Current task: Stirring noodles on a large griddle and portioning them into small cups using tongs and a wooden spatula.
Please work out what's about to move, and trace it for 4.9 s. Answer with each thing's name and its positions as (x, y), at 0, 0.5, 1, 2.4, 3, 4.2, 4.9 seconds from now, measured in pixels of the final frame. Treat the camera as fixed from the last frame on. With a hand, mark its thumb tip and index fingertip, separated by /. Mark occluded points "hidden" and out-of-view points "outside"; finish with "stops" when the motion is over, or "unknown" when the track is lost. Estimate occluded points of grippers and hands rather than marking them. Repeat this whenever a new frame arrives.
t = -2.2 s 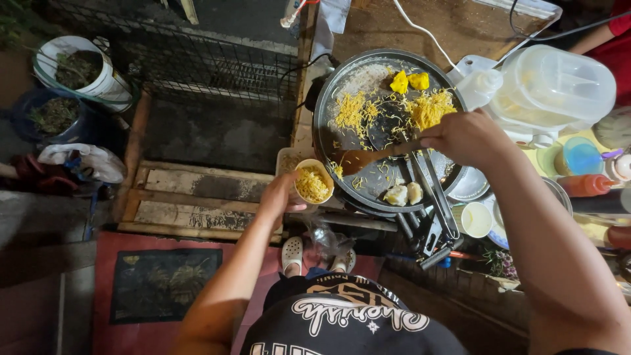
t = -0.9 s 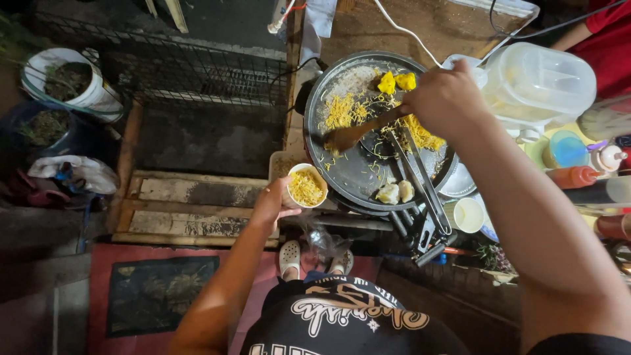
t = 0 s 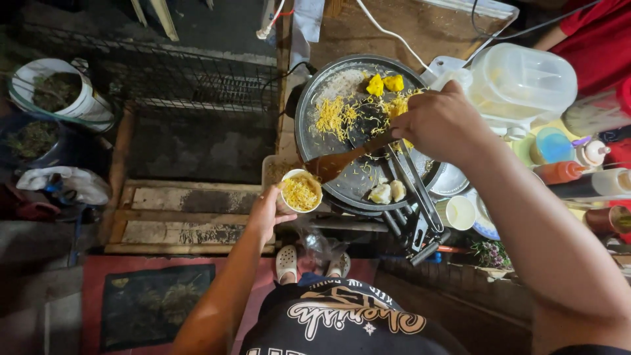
paper cup: (300, 191) (288, 190) (275, 181) (250, 186) (253, 185) stops
wooden spatula: (357, 153) (366, 160) (345, 179) (354, 189) stops
metal tongs: (415, 185) (415, 185) (415, 185) (394, 112) (428, 109) (404, 97) (470, 185)
yellow dumpling: (376, 86) (376, 86) (376, 86) (360, 83) (365, 83) stops
yellow dumpling: (393, 83) (393, 83) (393, 83) (393, 83) (394, 79) (375, 65) (385, 75)
left hand: (281, 184)/(282, 190) (270, 181)/(277, 186) (254, 175)/(267, 177) (219, 190)/(238, 178) (223, 188)/(243, 176) (227, 186)/(246, 175) (229, 184)/(252, 172)
right hand: (391, 139)/(398, 135) (408, 170)/(412, 165) (379, 223)/(384, 204) (413, 147)/(412, 140) (445, 138)/(440, 137) (416, 128)/(419, 123) (494, 209)/(492, 215)

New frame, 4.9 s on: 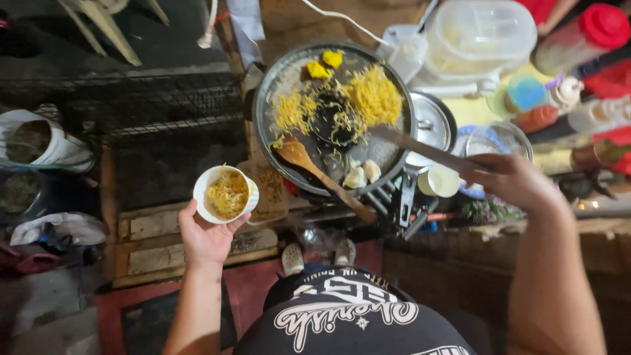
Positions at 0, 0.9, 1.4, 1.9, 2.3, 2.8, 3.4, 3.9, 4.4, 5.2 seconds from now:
paper cup: (225, 194) (237, 194) (242, 189) (242, 188) (242, 182) (239, 178) (238, 178) (231, 183) (227, 184) (237, 165)
metal tongs: (429, 152) (440, 170) (436, 174) (431, 160) (448, 165) (423, 177) (449, 187) (419, 180) (423, 169) (423, 162)
white dumpling: (355, 177) (355, 177) (355, 177) (355, 177) (355, 177) (355, 177) (355, 177) (354, 178) (366, 154) (352, 163)
white dumpling: (372, 171) (375, 164) (372, 169) (375, 146) (368, 161) (366, 158) (372, 156) stops
left hand: (195, 200)/(218, 183) (209, 199)/(229, 183) (214, 194)/(235, 179) (213, 193)/(233, 178) (213, 189)/(233, 176) (207, 180)/(226, 169) (208, 181)/(232, 168) (201, 187)/(224, 174) (198, 188)/(219, 174) (208, 173)/(228, 159)
right hand: (461, 171)/(462, 177) (477, 183)/(490, 201) (475, 187)/(469, 179) (472, 178)/(462, 159) (481, 193)/(484, 176) (456, 202)/(456, 182) (481, 212)/(484, 194) (460, 189)/(465, 202) (455, 188)/(458, 174) (452, 199)/(448, 201)

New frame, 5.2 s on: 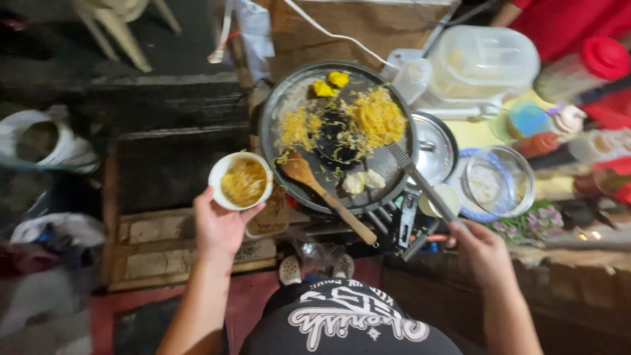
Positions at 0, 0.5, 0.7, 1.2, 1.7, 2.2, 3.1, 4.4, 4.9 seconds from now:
paper cup: (241, 180) (229, 188) (232, 192) (279, 176) (580, 128) (563, 36) (546, 30) outside outside
paper cup: (440, 201) (440, 201) (440, 201) (440, 201) (440, 201) (440, 201) (440, 201) (420, 222) (312, 188)
metal tongs: (424, 185) (384, 169) (386, 166) (382, 171) (414, 203) (414, 203) (414, 203) (414, 203) (380, 173)
left hand: (211, 189)/(231, 175) (197, 196)/(220, 182) (199, 202)/(220, 187) (235, 179)/(253, 167) (461, 115)/(452, 132) (500, 27)/(483, 50) (488, 21)/(471, 38) (421, 241)/(391, 195) (309, 204)/(302, 181)
right hand: (451, 224)/(447, 226) (397, 205)/(412, 197) (403, 202)/(412, 197) (400, 205)/(411, 196) (438, 214)/(444, 203) (462, 273)/(462, 262) (463, 261)/(464, 249) (452, 234)/(454, 218) (399, 217)/(411, 190)

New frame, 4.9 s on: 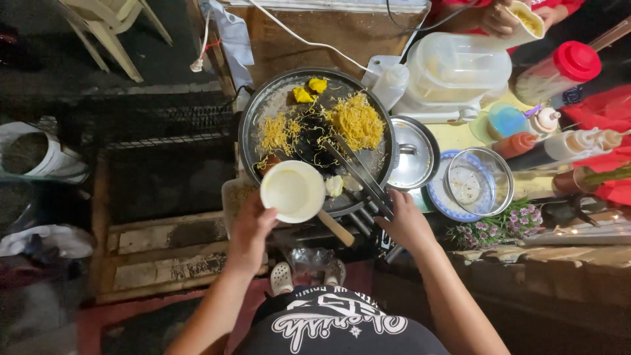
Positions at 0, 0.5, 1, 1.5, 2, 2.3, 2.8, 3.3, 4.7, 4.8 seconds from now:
paper cup: (292, 191) (260, 188) (258, 191) (287, 136) (331, 111) (314, 109) (323, 112) (339, 114) stops
metal tongs: (360, 176) (403, 160) (357, 141) (384, 133) (376, 136) (391, 134) (378, 152) (391, 140) (402, 115) (407, 119)
heap of yellow noodles: (358, 121) (358, 121) (346, 120) (352, 116) (346, 113) (332, 111) (340, 118) (346, 118) (342, 108) (342, 108)
left hand: (281, 205)/(278, 184) (241, 203)/(239, 187) (240, 202)/(233, 185) (285, 145)/(265, 134) (334, 119)/(310, 118) (320, 112)/(297, 112) (332, 118)/(300, 104) (331, 116)/(313, 123) (323, 107)/(319, 115) (323, 106)/(322, 114)
right hand: (379, 219)/(391, 192) (410, 194)/(417, 188) (369, 169)/(376, 165) (400, 166)/(409, 156) (393, 157)/(398, 143) (420, 165)/(427, 148) (387, 178)/(397, 171) (405, 157)/(411, 146) (425, 143)/(432, 133) (425, 141)/(431, 130)

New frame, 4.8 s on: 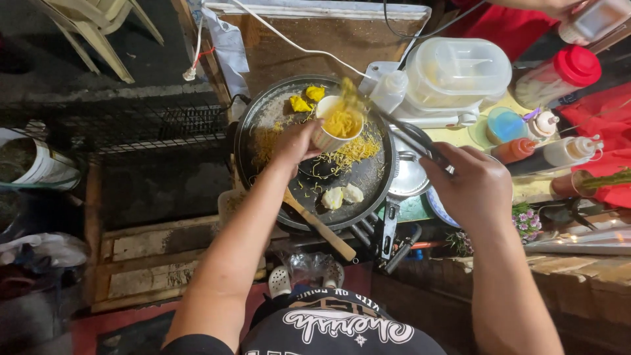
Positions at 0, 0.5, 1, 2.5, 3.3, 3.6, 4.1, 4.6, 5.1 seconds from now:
paper cup: (337, 123) (339, 126) (311, 118) (284, 135) (289, 137) (288, 138) (290, 141) stops
metal tongs: (409, 136) (406, 118) (411, 139) (361, 151) (377, 155) (385, 181) (381, 170) (376, 164) (364, 152)
heap of yellow noodles: (341, 120) (342, 127) (312, 119) (285, 137) (290, 139) (289, 140) (291, 144) stops
left hand: (321, 120)/(320, 127) (322, 124)/(322, 125) (299, 117)/(296, 123) (264, 137)/(267, 138) (269, 140)/(269, 140) (269, 141)/(269, 140) (270, 146)/(270, 145) (269, 149)/(267, 149) (267, 150)/(267, 150)
right hand: (428, 159)/(434, 148) (456, 123)/(447, 108) (436, 171)/(444, 158) (373, 179)/(380, 176) (388, 181)/(395, 179) (393, 209)/(403, 196) (395, 198)/(406, 186) (392, 194)/(399, 188) (377, 182)/(388, 179)

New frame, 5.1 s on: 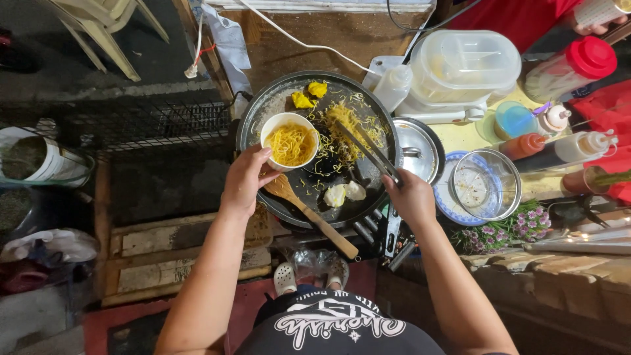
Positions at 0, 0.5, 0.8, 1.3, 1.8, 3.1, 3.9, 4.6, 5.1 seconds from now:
paper cup: (290, 141) (283, 139) (285, 135) (327, 122) (338, 126) (329, 124) (330, 118) (312, 122) (299, 130)
metal tongs: (368, 148) (360, 156) (386, 152) (402, 144) (397, 154) (418, 146) (403, 165) (401, 143) (373, 175)
heap of yellow noodles: (291, 143) (283, 141) (285, 137) (329, 123) (342, 126) (331, 123) (331, 117) (313, 120) (299, 129)
left hand: (268, 146)/(270, 146) (263, 143)/(263, 142) (267, 139)/(266, 140) (322, 127)/(313, 129) (325, 123)/(322, 129) (318, 119)/(312, 127) (317, 114)/(313, 120) (301, 117)/(298, 126) (282, 129)/(282, 135)
right hand: (381, 179)/(393, 176) (373, 186)/(385, 180) (396, 179)/(403, 179) (418, 178)/(427, 170) (425, 190)/(436, 179) (430, 180)/(443, 168) (431, 194)/(442, 182) (430, 182)/(432, 184) (392, 208)/(395, 198)

